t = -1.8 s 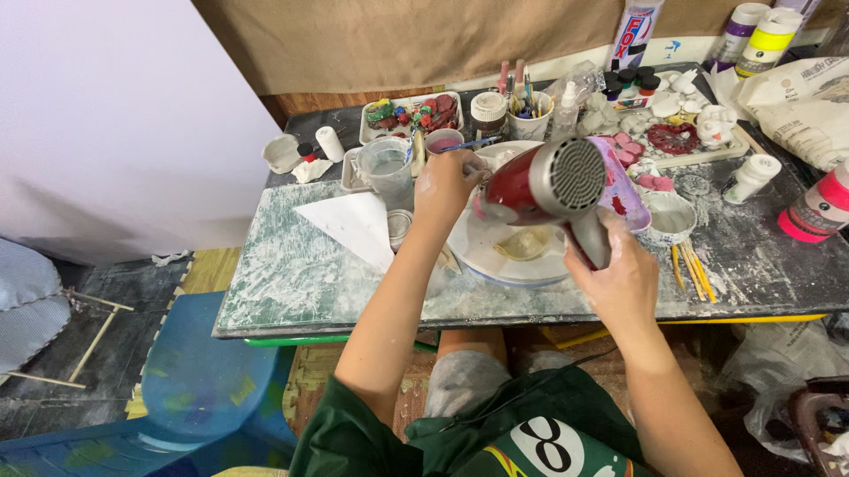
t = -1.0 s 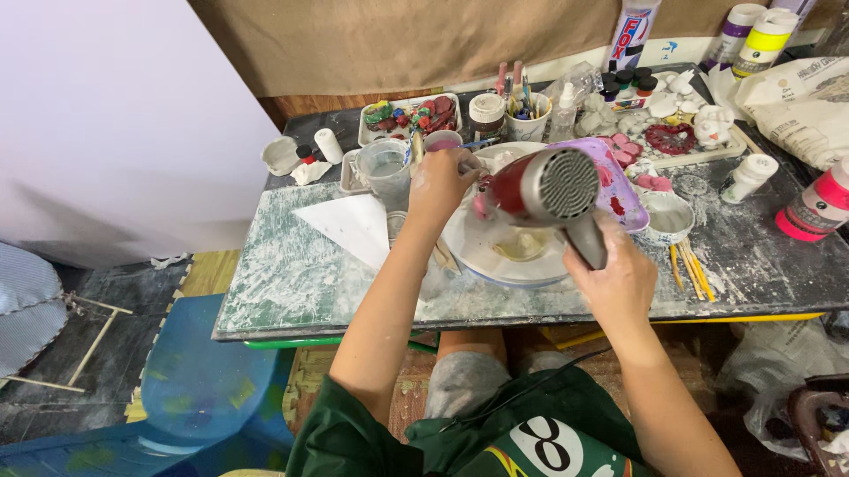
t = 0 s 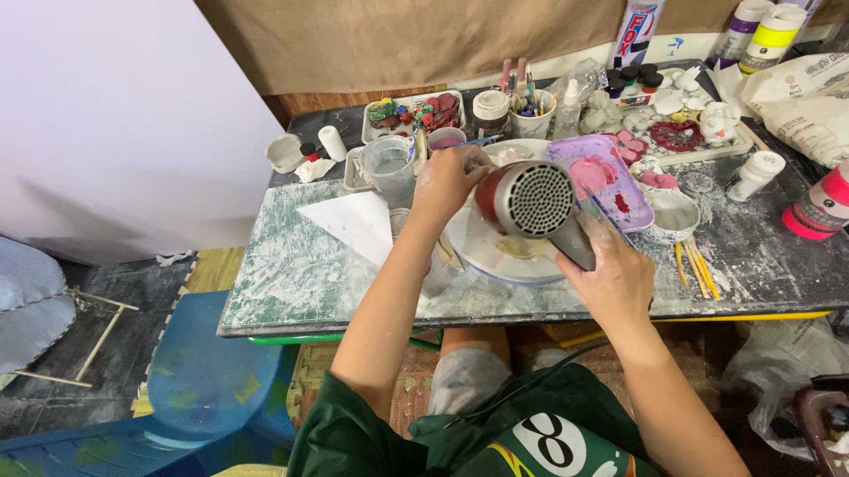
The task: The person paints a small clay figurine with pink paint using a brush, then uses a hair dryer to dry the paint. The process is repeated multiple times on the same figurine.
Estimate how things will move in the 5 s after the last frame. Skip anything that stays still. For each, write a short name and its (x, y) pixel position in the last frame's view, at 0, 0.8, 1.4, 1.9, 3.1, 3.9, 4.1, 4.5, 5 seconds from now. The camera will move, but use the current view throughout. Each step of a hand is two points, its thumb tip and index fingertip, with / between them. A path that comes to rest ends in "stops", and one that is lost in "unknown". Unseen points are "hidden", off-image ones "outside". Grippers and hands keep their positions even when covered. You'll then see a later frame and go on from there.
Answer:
red and silver hair dryer: (529, 201) (584, 171) (585, 164) (536, 201) (577, 218) (550, 216) (546, 217) (566, 177) (557, 156)
left hand: (488, 170)/(485, 165) (489, 170)/(483, 165) (488, 173)/(481, 168) (482, 172)/(481, 164) (484, 179)/(482, 170) (473, 183)/(476, 176) (472, 180)/(474, 174) (470, 177)/(470, 171) (467, 176)/(469, 169)
right hand: (556, 256)/(581, 218) (592, 240)/(628, 205) (589, 234)/(619, 205) (561, 251)/(590, 216) (585, 263)/(622, 248) (565, 261)/(600, 241) (564, 259)/(598, 237) (569, 238)/(602, 220) (564, 219)/(601, 192)

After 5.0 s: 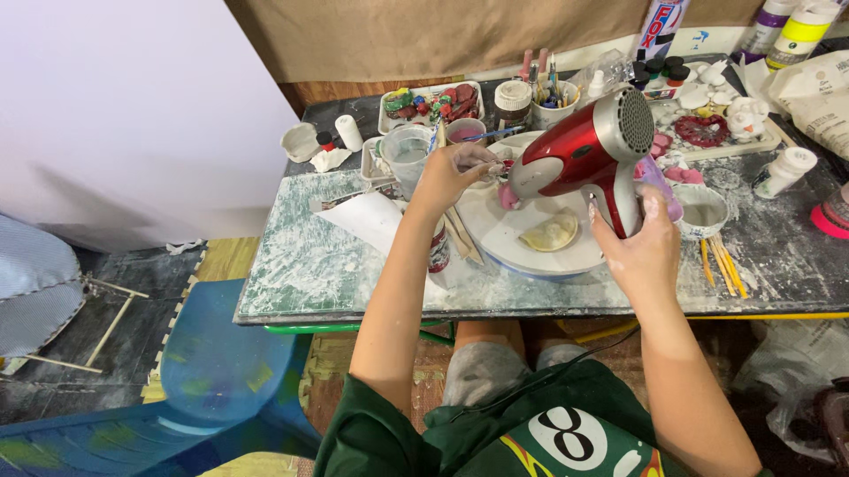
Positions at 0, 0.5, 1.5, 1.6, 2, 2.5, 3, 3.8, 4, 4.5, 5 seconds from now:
red and silver hair dryer: (588, 148) (571, 183) (601, 153) (599, 145) (586, 128) (568, 152) (545, 185) (576, 158) (550, 174) (556, 175) (562, 177)
right hand: (593, 213)/(633, 186) (587, 240)/(621, 213) (602, 219)/(637, 199) (600, 212)/(635, 194) (603, 191)/(631, 167) (589, 219)/(624, 186) (576, 236)/(604, 201) (594, 221)/(626, 187) (580, 234)/(610, 197) (581, 231)/(615, 198) (590, 235)/(618, 198)

